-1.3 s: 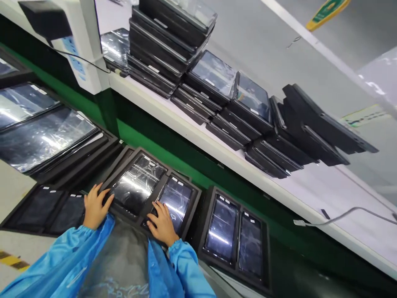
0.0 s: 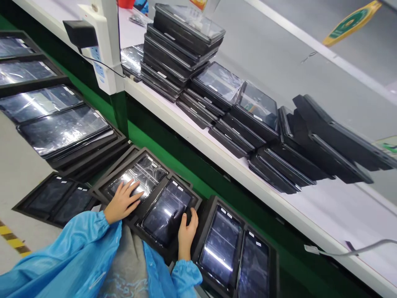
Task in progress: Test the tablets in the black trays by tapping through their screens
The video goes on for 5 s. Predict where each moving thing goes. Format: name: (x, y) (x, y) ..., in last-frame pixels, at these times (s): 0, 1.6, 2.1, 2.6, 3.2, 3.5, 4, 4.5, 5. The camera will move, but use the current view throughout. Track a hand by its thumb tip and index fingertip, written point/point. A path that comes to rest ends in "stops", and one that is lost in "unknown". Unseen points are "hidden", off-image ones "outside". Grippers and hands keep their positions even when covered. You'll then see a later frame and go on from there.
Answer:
left hand: (136, 200)/(143, 193) (121, 206)/(123, 208) unknown

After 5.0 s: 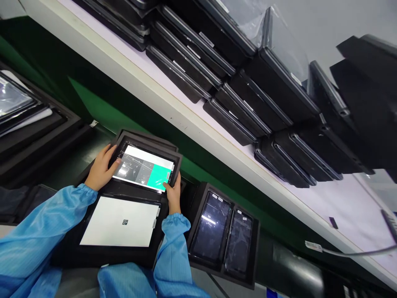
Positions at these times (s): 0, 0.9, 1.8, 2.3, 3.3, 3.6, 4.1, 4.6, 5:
left hand: (119, 160)/(116, 145) (124, 164)/(127, 156) (118, 160)/(116, 147) (118, 161)/(116, 147) (83, 226)/(83, 203) (83, 227)/(84, 205) (93, 229)/(106, 216) (77, 224)/(77, 204) (84, 207)/(78, 186)
right hand: (165, 181)/(177, 170) (169, 180)/(177, 170) (163, 180)/(179, 172) (145, 178)/(172, 168) (148, 229)/(165, 212) stops

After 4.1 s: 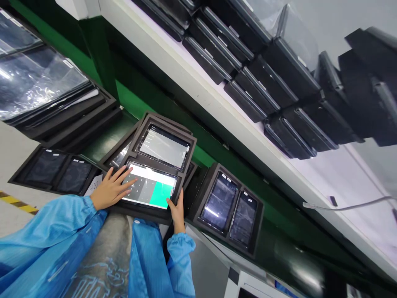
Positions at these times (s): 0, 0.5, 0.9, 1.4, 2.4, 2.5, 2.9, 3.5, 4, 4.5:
left hand: (128, 189)/(138, 180) (118, 182)/(120, 166) (123, 170)/(119, 153) (149, 134)/(144, 121) (152, 130)/(146, 118) (152, 130)/(145, 118) (152, 131)/(146, 118) (153, 131)/(146, 118) (150, 127)/(146, 118) (149, 127)/(146, 118)
right hand: (168, 198)/(181, 186) (168, 198)/(181, 186) (169, 197)/(181, 185) (169, 196)/(179, 186) (147, 212)/(144, 205) (147, 212)/(143, 206) (149, 210)/(146, 204) (145, 201)/(141, 197) (131, 194)/(135, 179) (140, 191)/(141, 181)

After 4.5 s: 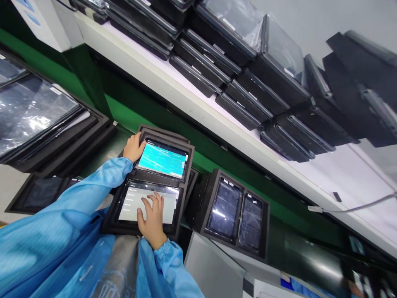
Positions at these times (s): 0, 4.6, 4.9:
black foam tray with two tablets: (156, 180) (224, 163) (224, 163)
left hand: (144, 142)/(140, 133) (177, 148)/(179, 147) (157, 149)/(159, 144)

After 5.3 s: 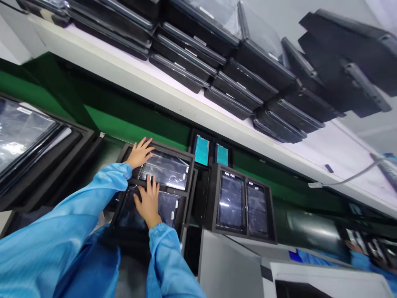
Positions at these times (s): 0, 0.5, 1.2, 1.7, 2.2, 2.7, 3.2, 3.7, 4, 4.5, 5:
left hand: (152, 154)/(154, 149) (151, 153)/(154, 148) (119, 232)/(125, 217) (129, 208)/(131, 197) (131, 236)/(143, 228) (117, 205)/(113, 191) (120, 223)/(115, 206) (122, 222)/(115, 206) (122, 222)/(115, 206) (122, 202)/(118, 191) (142, 172)/(133, 160)
right hand: (134, 196)/(137, 186) (131, 198)/(137, 188) (183, 199)/(184, 192) (182, 188)/(183, 181) (174, 173)/(173, 166) (164, 193)/(164, 183) (154, 192)/(153, 182) (145, 186)/(146, 175) (156, 189)/(161, 177) (185, 197)/(193, 190) (181, 196)/(185, 188)

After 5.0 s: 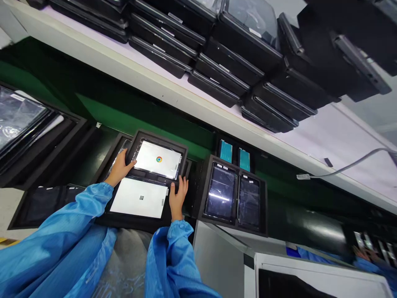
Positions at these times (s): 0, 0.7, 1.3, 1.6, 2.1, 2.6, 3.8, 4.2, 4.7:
left hand: (135, 160)/(127, 149) (136, 160)/(128, 148) (136, 161)/(127, 149) (136, 161)/(128, 149) (138, 162)/(127, 149) (134, 159)/(128, 149) (118, 204)/(123, 193) (119, 200)/(123, 188) (114, 198)/(111, 182)
right hand: (172, 184)/(177, 177) (175, 171)/(185, 165) (165, 169)/(181, 162) (167, 172)/(184, 165) (170, 171)/(184, 166) (178, 175)/(184, 171) (160, 206)/(178, 194) stops

